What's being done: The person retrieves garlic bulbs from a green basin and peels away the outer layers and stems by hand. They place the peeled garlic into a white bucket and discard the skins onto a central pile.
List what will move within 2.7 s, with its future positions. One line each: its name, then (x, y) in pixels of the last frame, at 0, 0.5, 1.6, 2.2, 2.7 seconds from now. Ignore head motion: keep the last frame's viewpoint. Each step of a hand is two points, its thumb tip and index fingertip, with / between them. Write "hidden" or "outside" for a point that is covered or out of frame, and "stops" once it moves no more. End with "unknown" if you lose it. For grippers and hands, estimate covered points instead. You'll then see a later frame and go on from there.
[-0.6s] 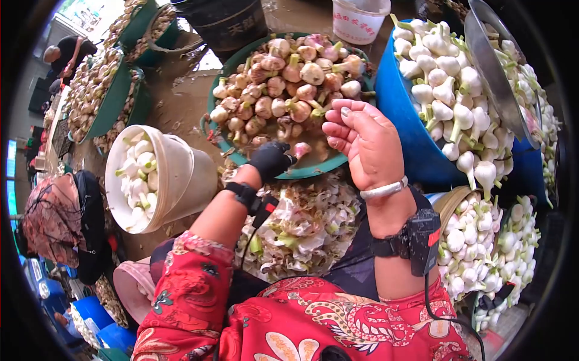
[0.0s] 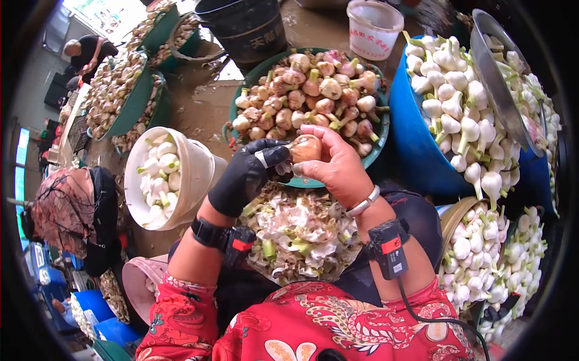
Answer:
garlic bulb with short stem: (306, 149) (285, 160) (291, 170) (296, 171) (293, 165)
left hand: (281, 150)/(289, 150) (262, 157)/(271, 154) (269, 172)/(273, 164) (273, 179)/(275, 167) (273, 180)/(274, 150)
right hand: (300, 168)/(301, 131) (282, 162)/(287, 144) (297, 157)/(282, 160) (301, 160)/(286, 165) (283, 171)/(287, 149)

